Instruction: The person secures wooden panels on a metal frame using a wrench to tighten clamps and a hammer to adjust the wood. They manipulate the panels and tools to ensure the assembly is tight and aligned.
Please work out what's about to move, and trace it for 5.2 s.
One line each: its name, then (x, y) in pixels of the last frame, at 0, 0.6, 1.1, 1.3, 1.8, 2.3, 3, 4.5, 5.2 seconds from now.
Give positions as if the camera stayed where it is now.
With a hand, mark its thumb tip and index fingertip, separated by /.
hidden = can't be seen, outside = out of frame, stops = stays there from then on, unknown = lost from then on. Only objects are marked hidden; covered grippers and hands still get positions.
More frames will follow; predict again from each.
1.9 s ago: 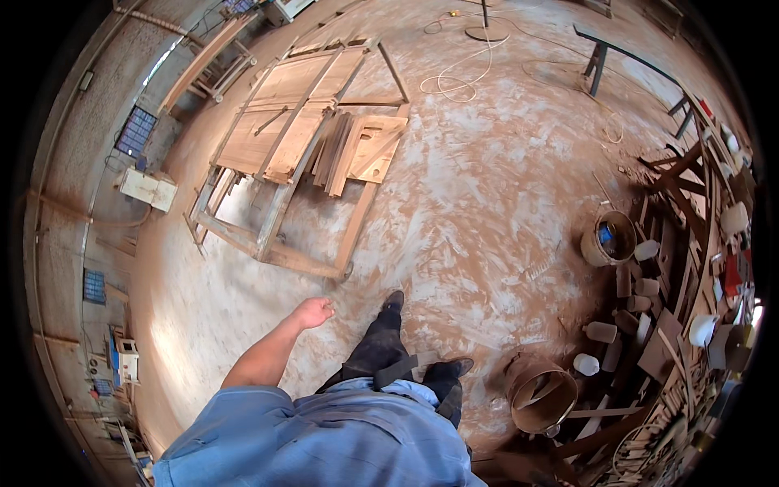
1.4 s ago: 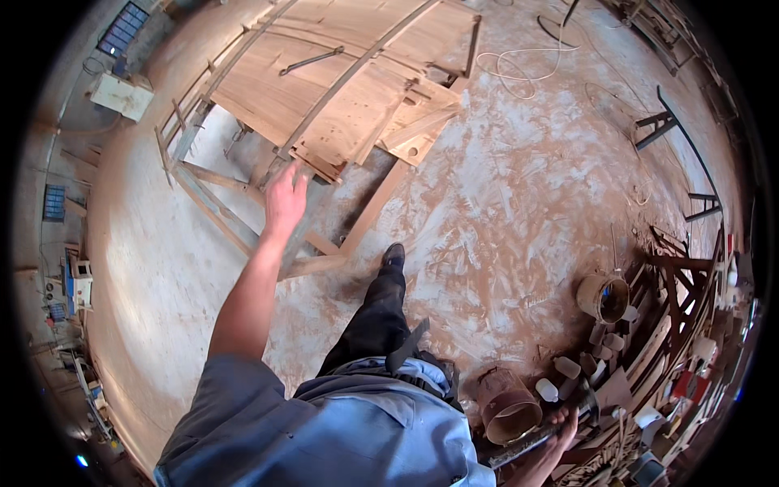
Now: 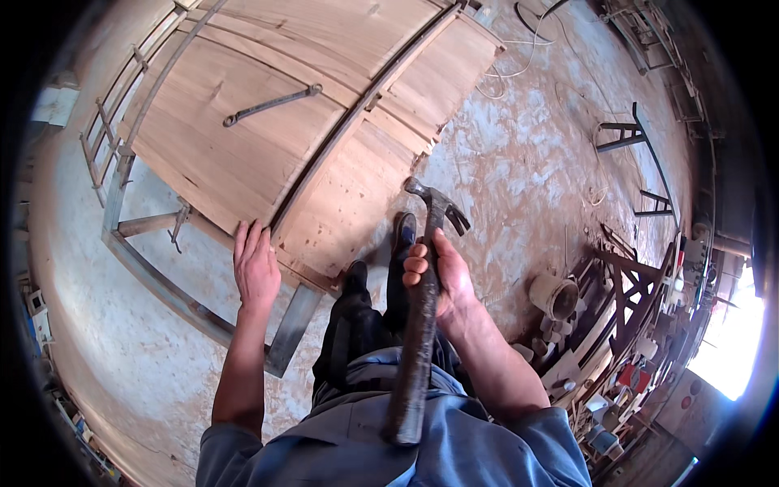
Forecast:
claw hammer: (425, 292) (450, 225) (477, 182) (479, 154) (480, 146) (509, 154) (491, 142) (549, 77) (560, 132)
left hand: (267, 249)/(265, 231) (303, 212)/(283, 193) (298, 216)/(282, 199) (298, 216)/(282, 201) (292, 219)/(279, 205) (288, 223)/(275, 208) (289, 222)/(274, 208) (461, 93)/(443, 58) (462, 89)/(437, 34)
right hand: (440, 229)/(422, 244) (473, 157)/(459, 166) (505, 129)/(492, 134) (502, 104)/(491, 108) (505, 100)/(495, 105) (518, 108)/(510, 115) (512, 98)/(503, 104) (532, 54)/(531, 69) (542, 93)/(543, 95)

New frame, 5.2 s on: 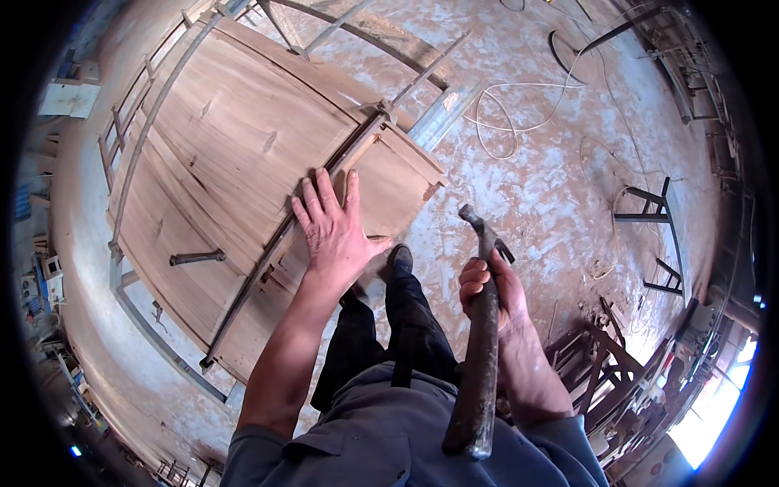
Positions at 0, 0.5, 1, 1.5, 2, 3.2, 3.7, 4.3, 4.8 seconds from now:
claw hammer: (484, 319) (440, 331) (431, 331) (453, 319) (443, 359) (409, 354) (426, 335) (432, 331) (446, 331)
right hand: (494, 248)/(484, 262) (461, 253)/(447, 271) (458, 250)/(443, 269) (464, 244)/(454, 254) (440, 289)/(429, 303) (440, 284)/(417, 302) (450, 254)/(429, 275) (453, 253)/(434, 271) (463, 248)/(445, 269)

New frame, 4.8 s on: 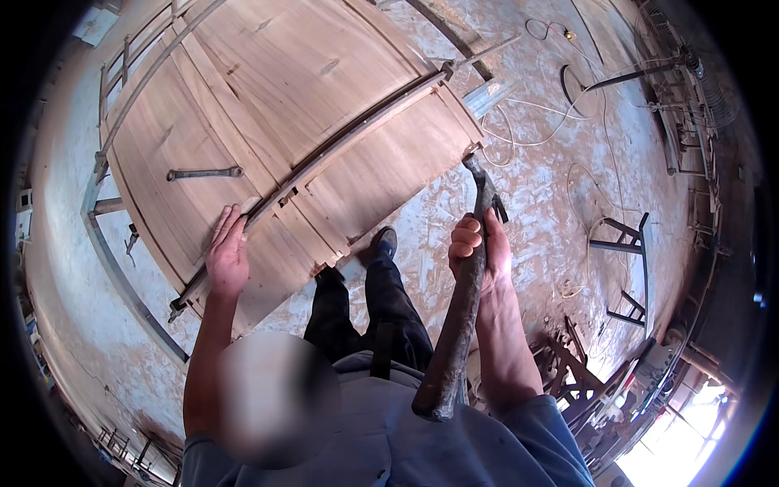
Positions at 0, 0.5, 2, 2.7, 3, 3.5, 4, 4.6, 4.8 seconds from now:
claw hammer: (467, 286) (483, 295) (396, 370) (357, 335) (341, 310) (346, 312) (391, 286) (430, 303) (440, 315)
left hand: (239, 235)/(242, 216) (241, 233)/(244, 217) (215, 273)/(211, 249) (197, 347)/(188, 337) (240, 376)/(232, 368) (280, 379)/(274, 372) (273, 375)/(269, 366) (280, 366)/(275, 358) (285, 359)/(279, 349)
right hand: (491, 209)/(478, 222) (490, 219)/(482, 230) (364, 309)/(358, 328) (348, 344)/(340, 330) (325, 330)/(324, 314) (322, 330)/(318, 318) (371, 308)/(362, 296) (402, 320)/(400, 300) (431, 327)/(435, 313)

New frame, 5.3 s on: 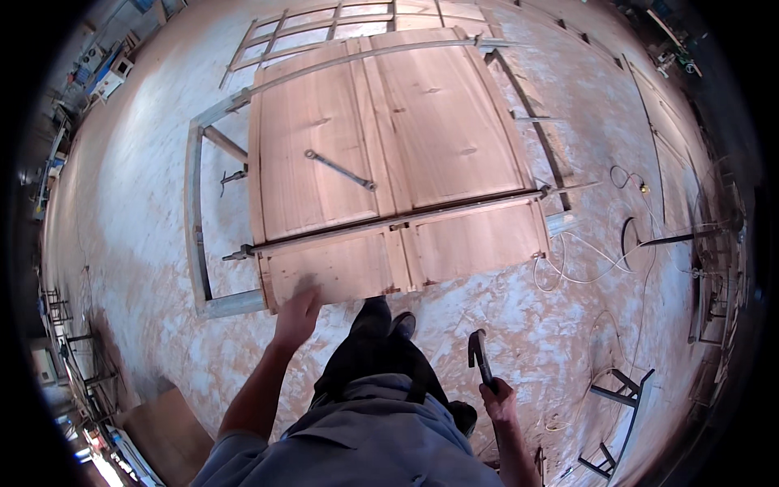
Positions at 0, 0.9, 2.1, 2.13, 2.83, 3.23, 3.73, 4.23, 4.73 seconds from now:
claw hammer: (487, 375) (468, 389) (487, 213) (482, 203) (420, 137) (359, 100) (362, 83) stops
metal ring wrench: (340, 169) (339, 168) (324, 189) stops
left hand: (317, 300)/(317, 290) (326, 187)/(323, 182) (274, 222)/(269, 205) (267, 220)/(262, 204) (207, 137)/(213, 145) (237, 121)/(244, 134) (253, 151)/(262, 163) stops
right hand: (482, 387)/(485, 388) (463, 400)/(462, 408) (486, 255)/(495, 241) (480, 243)/(490, 229) (448, 169)/(459, 153) (392, 131)/(398, 110) (534, 138)/(545, 158) (523, 137)/(530, 161) (532, 138)/(540, 161)

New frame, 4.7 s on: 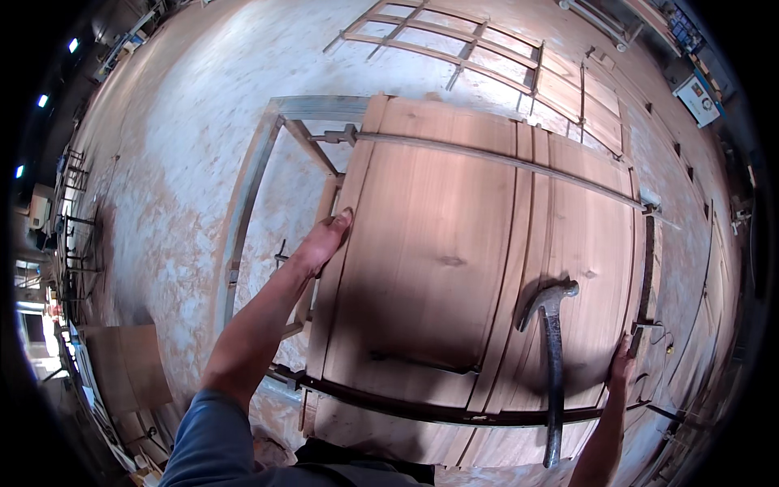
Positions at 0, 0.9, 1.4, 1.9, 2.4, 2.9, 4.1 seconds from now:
long metal bar clamp: (505, 159) (495, 166) (490, 170) (488, 170) (489, 167) stops
left hand: (347, 210)/(352, 223) (318, 132)/(322, 141) (329, 146)/(322, 146) (321, 121)/(326, 124) (303, 104)/(309, 112) (293, 122)/(304, 131) (294, 127)/(299, 133)
right hand: (627, 335)/(618, 351) (474, 174)/(500, 153) (469, 173)/(490, 154) (465, 176)/(491, 153) (458, 173)/(486, 152) stops

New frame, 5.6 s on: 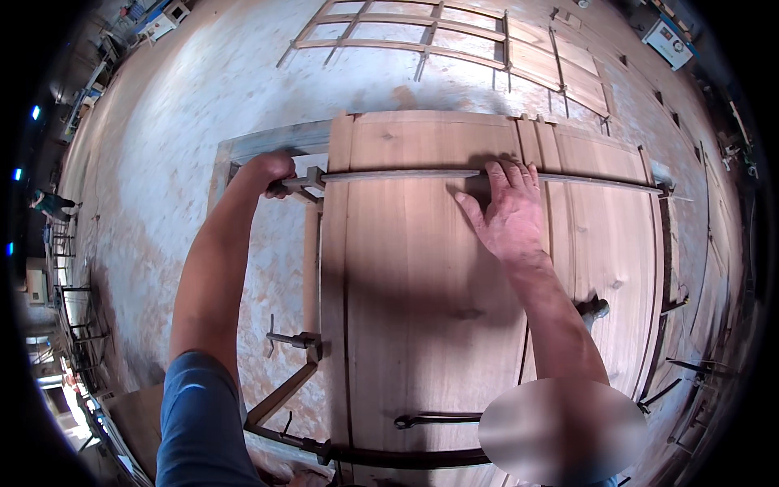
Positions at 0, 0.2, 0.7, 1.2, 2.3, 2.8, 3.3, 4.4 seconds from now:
long metal bar clamp: (487, 173) (487, 174) (492, 172) (489, 171) (499, 140) stops
metal bar clamp with T-handle: (299, 341) (299, 341) (299, 341) (299, 341) (300, 339) (284, 324) (384, 385) (303, 328)
left hand: (293, 176)/(295, 184) (295, 168)/(298, 175) (268, 146)/(275, 148) (265, 145)/(272, 146) (275, 298)/(279, 312) (258, 287)/(264, 279) (250, 283)/(253, 308) (270, 296)/(269, 319)
right hand: (465, 195)/(494, 165) (472, 195)/(501, 164) (464, 193)/(496, 162) (461, 194)/(493, 162) (628, 358)/(647, 346) (632, 344)/(641, 343) (665, 294)/(645, 292) (663, 304)/(653, 299)

